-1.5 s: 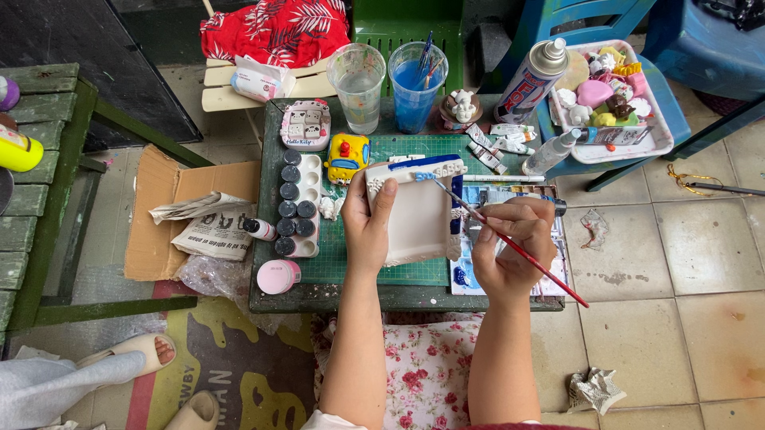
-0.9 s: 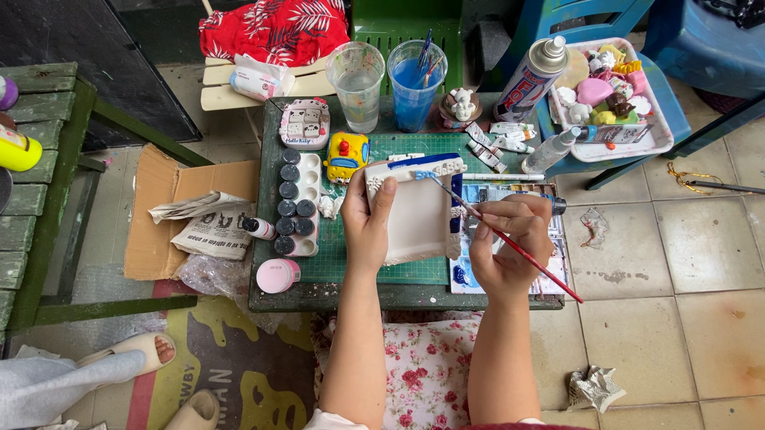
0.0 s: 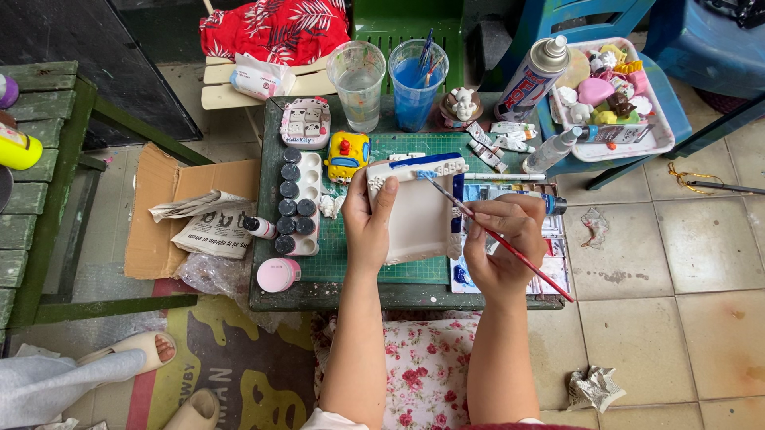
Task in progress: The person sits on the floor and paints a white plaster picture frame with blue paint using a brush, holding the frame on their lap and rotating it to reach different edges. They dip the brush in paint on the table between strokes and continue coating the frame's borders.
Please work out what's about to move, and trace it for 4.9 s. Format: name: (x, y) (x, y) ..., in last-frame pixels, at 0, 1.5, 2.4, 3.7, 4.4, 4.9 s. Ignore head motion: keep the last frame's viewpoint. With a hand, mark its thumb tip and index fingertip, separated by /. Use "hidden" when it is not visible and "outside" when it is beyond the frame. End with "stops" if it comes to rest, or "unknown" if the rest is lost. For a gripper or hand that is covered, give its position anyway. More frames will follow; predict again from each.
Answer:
red-handled paintbrush: (501, 239) (518, 240) stops
right hand: (474, 217)/(485, 221) (493, 215)/(504, 223) (486, 216)/(496, 223) (491, 216)/(501, 221) (494, 213)/(510, 219) (490, 214)/(504, 220)

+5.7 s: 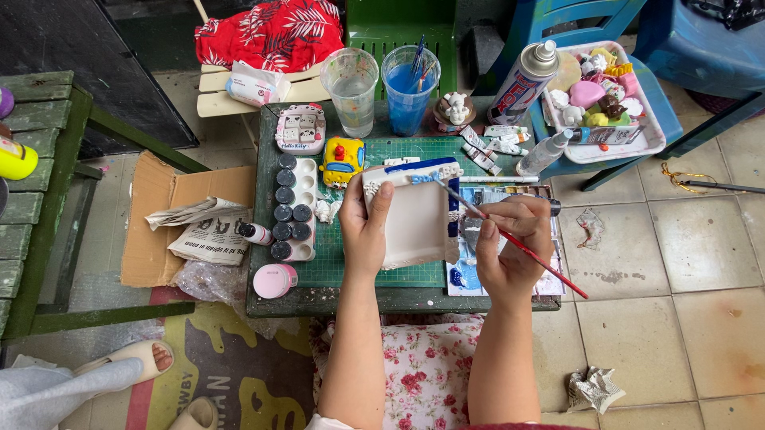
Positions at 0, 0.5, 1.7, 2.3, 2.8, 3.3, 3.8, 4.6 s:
white plaster picture frame with blue edges: (411, 214) (411, 214) (411, 214) (411, 214) (411, 214) (410, 214) (408, 205) (410, 194)
red-handled paintbrush: (512, 239) (514, 239) (514, 241) (512, 239) (515, 240) (521, 236) (637, 238) (511, 302)
left hand: (386, 187)/(387, 172) (387, 187)/(386, 172) (386, 186)/(387, 171) (385, 186)/(386, 173) (385, 186)/(386, 172) (385, 186)/(386, 173) (384, 176)/(385, 163) (385, 164)/(387, 158)
right hand: (484, 215)/(497, 222) (488, 214)/(502, 220) (487, 217)/(498, 222) (485, 215)/(499, 222) (488, 216)/(500, 220) (494, 213)/(512, 221) (618, 226)/(626, 237) (494, 289)/(502, 290)

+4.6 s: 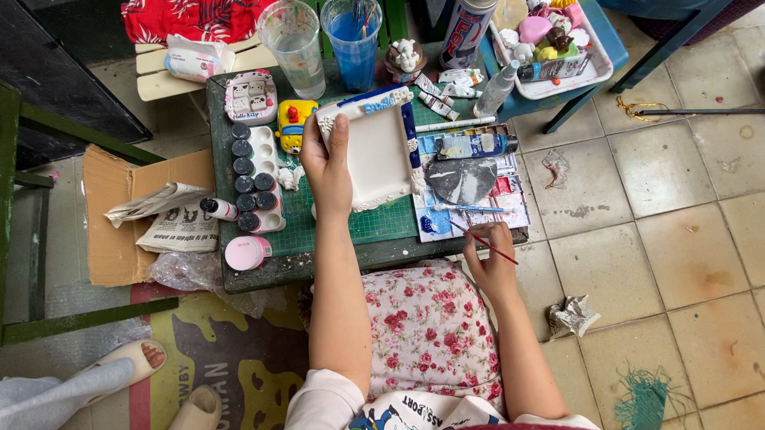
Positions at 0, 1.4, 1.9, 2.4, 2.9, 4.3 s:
red-handled paintbrush: (484, 242) (523, 170) (467, 176) stops
left hand: (339, 119)/(342, 114) (326, 128)/(331, 115) (336, 134)/(340, 123) stops
right hand: (467, 233)/(474, 233) (504, 150)/(521, 159) (445, 160)/(459, 166) stops

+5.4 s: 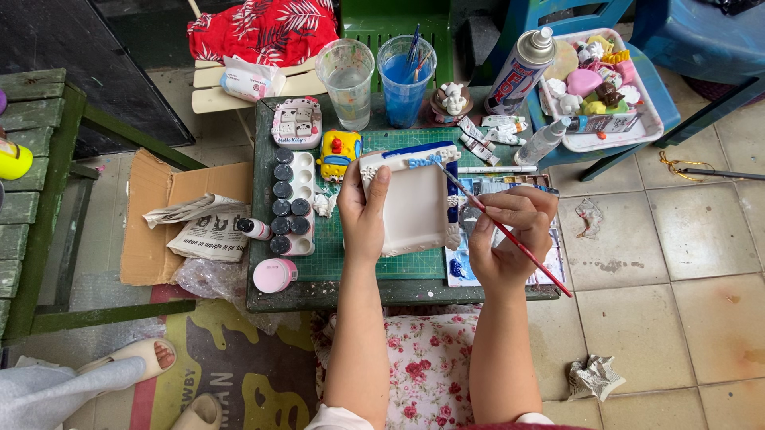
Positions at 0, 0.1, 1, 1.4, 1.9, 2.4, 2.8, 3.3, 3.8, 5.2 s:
right hand: (483, 207)/(496, 215) (481, 207)/(495, 216) (473, 209)/(486, 216) (484, 207)/(500, 212) (468, 204)/(486, 213) (473, 206)/(490, 213) (469, 205)/(486, 215) (472, 207)/(488, 215) (482, 207)/(499, 216) (499, 206)/(512, 214)

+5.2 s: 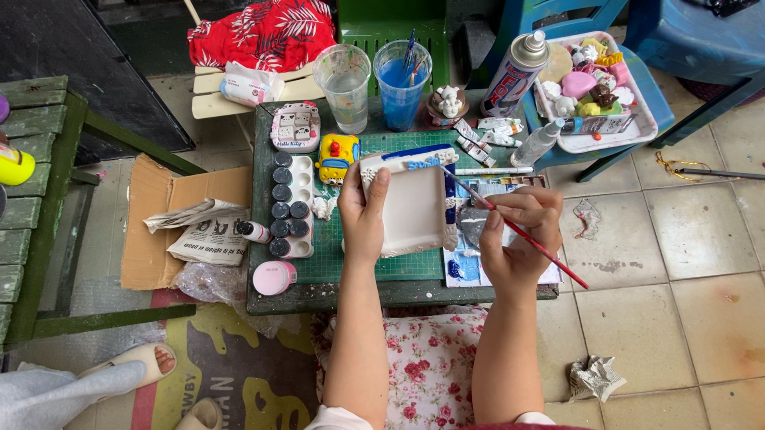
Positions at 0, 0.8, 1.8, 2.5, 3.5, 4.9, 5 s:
red-handled paintbrush: (514, 227) (592, 248) (505, 283) (586, 273) (517, 238) (524, 233) (518, 230)
right hand: (495, 206)/(508, 214) (574, 234)/(581, 235) (489, 276)/(490, 272) (569, 255)/(581, 259) (498, 219)/(510, 223) (502, 213)/(512, 217) (498, 212)/(507, 217)

